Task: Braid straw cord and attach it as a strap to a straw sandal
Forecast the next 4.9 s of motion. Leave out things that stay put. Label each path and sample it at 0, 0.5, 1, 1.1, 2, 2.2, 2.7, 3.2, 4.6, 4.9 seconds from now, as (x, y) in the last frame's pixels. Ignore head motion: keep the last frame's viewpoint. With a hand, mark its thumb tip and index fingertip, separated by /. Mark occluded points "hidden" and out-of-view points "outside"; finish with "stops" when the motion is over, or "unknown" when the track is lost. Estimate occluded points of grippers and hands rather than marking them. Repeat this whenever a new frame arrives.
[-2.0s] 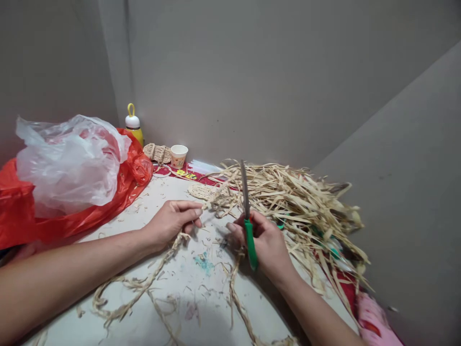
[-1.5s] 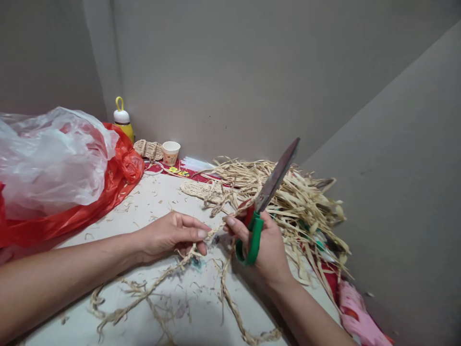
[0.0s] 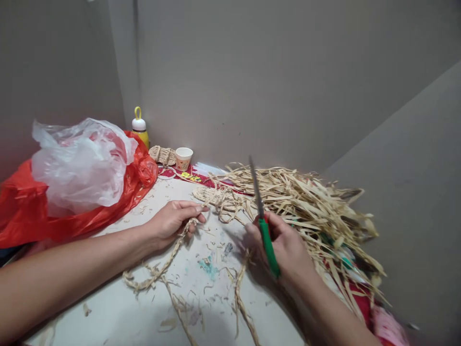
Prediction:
scissors with green and orange handles: (261, 217) (238, 222) (232, 224) (232, 224) (238, 220) (239, 220) (235, 220) (234, 223) (236, 219) (236, 218)
braided straw cord: (183, 236) (174, 237) (172, 244) (172, 244) (179, 228) (175, 226) (188, 232) (187, 235) (193, 237) (194, 238)
left hand: (204, 210)/(208, 211) (201, 201)/(200, 206) (200, 205)/(200, 211) (200, 204)/(200, 209) (202, 207)/(205, 203) (203, 204)/(202, 202) (204, 208)/(206, 202) (207, 213)/(205, 211) (202, 209)/(200, 197) (200, 211)/(199, 197)
right hand: (243, 226)/(255, 229) (241, 237)/(246, 231) (233, 237)/(247, 236) (234, 237)/(247, 236) (239, 234)/(253, 235) (242, 233)/(252, 233) (239, 233)/(250, 226) (240, 232)/(254, 236) (244, 230)/(255, 223) (245, 231)/(255, 222)

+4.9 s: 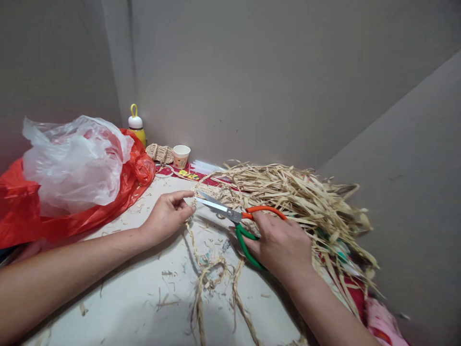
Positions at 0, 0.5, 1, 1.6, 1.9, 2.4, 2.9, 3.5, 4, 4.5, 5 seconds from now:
scissors with green and orange handles: (233, 215) (232, 218) (234, 217) (230, 219) (228, 221) (245, 215) (241, 223) (250, 219) (236, 226) (269, 212) (261, 212)
braided straw cord: (192, 235) (192, 236) (189, 230) (191, 233) (191, 234) (197, 228) (203, 244) (211, 242) (210, 262) (225, 244) (219, 233)
left hand: (197, 209)/(197, 195) (199, 208)/(198, 198) (198, 202)/(194, 193) (200, 207)/(196, 200) (201, 209)/(197, 204) (200, 200)/(201, 198) (216, 222)/(216, 217) (216, 228)/(218, 215) (225, 266)/(237, 231) (226, 250)/(223, 249) (217, 229)/(218, 236)
right hand: (242, 228)/(252, 219) (238, 229)/(252, 230) (237, 229)/(248, 226) (232, 232)/(244, 228) (233, 231)/(244, 228) (235, 226)/(246, 232) (214, 250)/(224, 246) (224, 234)/(235, 236) (211, 244)/(222, 237) (234, 222)/(249, 226) (235, 221)/(241, 225)

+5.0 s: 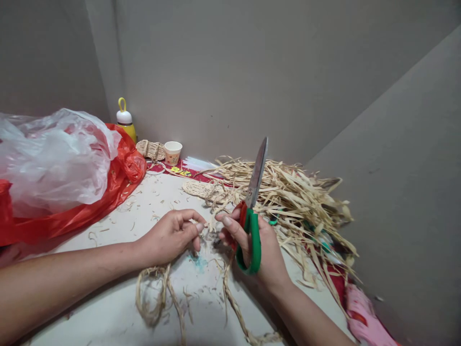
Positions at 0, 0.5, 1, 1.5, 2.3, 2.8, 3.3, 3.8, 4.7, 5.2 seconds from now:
scissors with green and orange handles: (249, 207) (227, 213) (222, 213) (222, 215) (223, 214) (222, 215) (224, 214) (225, 211) (223, 213) (229, 211)
braided straw cord: (209, 229) (170, 231) (172, 230) (171, 230) (172, 217) (176, 219) (177, 218) (175, 217) (174, 218) (179, 215)
left hand: (206, 225)/(207, 232) (189, 197)/(189, 198) (189, 199)/(191, 195) (189, 199)/(191, 196) (185, 194)/(192, 185) (186, 198)/(192, 187) (191, 200)/(187, 200) (189, 199)/(191, 199) (191, 202)/(190, 205) (188, 198)/(189, 190)
right hand: (223, 216)/(230, 221) (228, 229)/(235, 221) (227, 228)/(234, 222) (227, 228)/(239, 228) (224, 231)/(231, 221) (224, 229)/(234, 223) (225, 226)/(235, 222) (224, 226)/(236, 218) (225, 226)/(236, 220) (228, 223)/(239, 221)

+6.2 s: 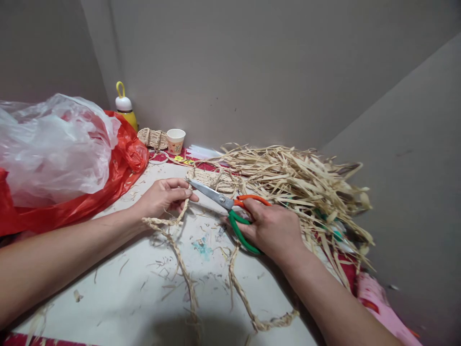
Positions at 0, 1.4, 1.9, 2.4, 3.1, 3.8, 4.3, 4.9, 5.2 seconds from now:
scissors with green and orange handles: (226, 203) (227, 200) (247, 190) (247, 193) (240, 193) (237, 194) (235, 195) (233, 196) (232, 198)
braided straw cord: (184, 209) (180, 225) (175, 217) (186, 220) (185, 212) (196, 218) (193, 224) (187, 220) (187, 219)
left hand: (194, 194)/(189, 191) (182, 195)/(191, 199) (181, 189)/(182, 191) (194, 191)/(185, 189) (199, 172)/(193, 173) (201, 189)/(193, 184) (203, 191)/(199, 181) (197, 187)/(191, 179) (199, 191)/(192, 182)
right hand: (231, 214)/(245, 212) (230, 211)/(244, 208) (238, 202)/(246, 206) (231, 203)/(240, 207) (240, 209)/(256, 199) (241, 208)/(254, 201) (240, 209)/(251, 200) (239, 210)/(251, 200) (237, 211)/(247, 204)

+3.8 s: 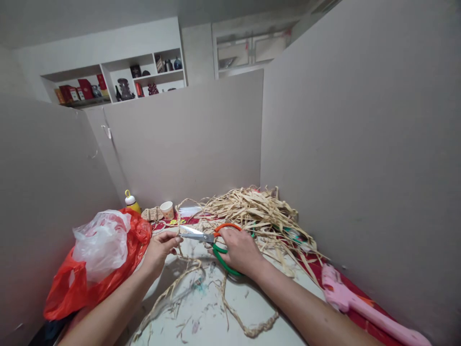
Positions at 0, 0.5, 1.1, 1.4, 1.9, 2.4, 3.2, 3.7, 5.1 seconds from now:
scissors with green and orange handles: (209, 237) (208, 239) (208, 240) (208, 241) (208, 241) (213, 237) (223, 225) (234, 217) (236, 218)
braided straw cord: (184, 259) (183, 262) (181, 262) (181, 261) (182, 258) (180, 254) (203, 258) (203, 251) (210, 268)
left hand: (182, 240)/(179, 239) (182, 241)/(182, 236) (180, 240)/(179, 236) (183, 241)/(179, 238) (182, 241)/(180, 237) (179, 237)/(177, 232) (204, 265)/(207, 262) (200, 261)/(203, 261) (202, 276)/(209, 283)
right hand: (213, 246)/(221, 239) (213, 246)/(220, 238) (213, 247)/(220, 238) (212, 249)/(220, 242) (212, 251)/(221, 245) (213, 245)/(220, 243) (207, 242)/(217, 235) (217, 228)/(228, 225) (219, 230)/(230, 227)

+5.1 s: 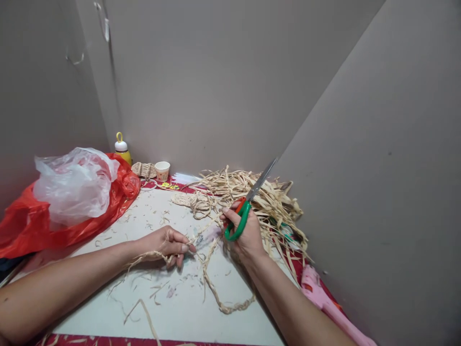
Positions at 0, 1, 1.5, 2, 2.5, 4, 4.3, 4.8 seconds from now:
scissors with green and orange handles: (248, 199) (210, 217) (218, 213) (215, 212) (209, 198) (209, 226) stops
braided straw cord: (200, 242) (156, 226) (189, 225) (191, 240) (181, 231) (165, 234) stops
left hand: (191, 249)/(195, 255) (168, 203)/(169, 202) (180, 230)/(188, 228) (184, 247)/(195, 239) (181, 237)/(183, 233) (171, 206)/(172, 210) (172, 209)/(173, 214) (173, 209)/(172, 215)
right hand: (223, 207)/(234, 207) (201, 228)/(210, 227) (201, 223)/(209, 224) (196, 224)/(206, 224) (186, 213)/(197, 210) (214, 236)/(214, 229) (210, 235)/(213, 230) (210, 236)/(214, 232)

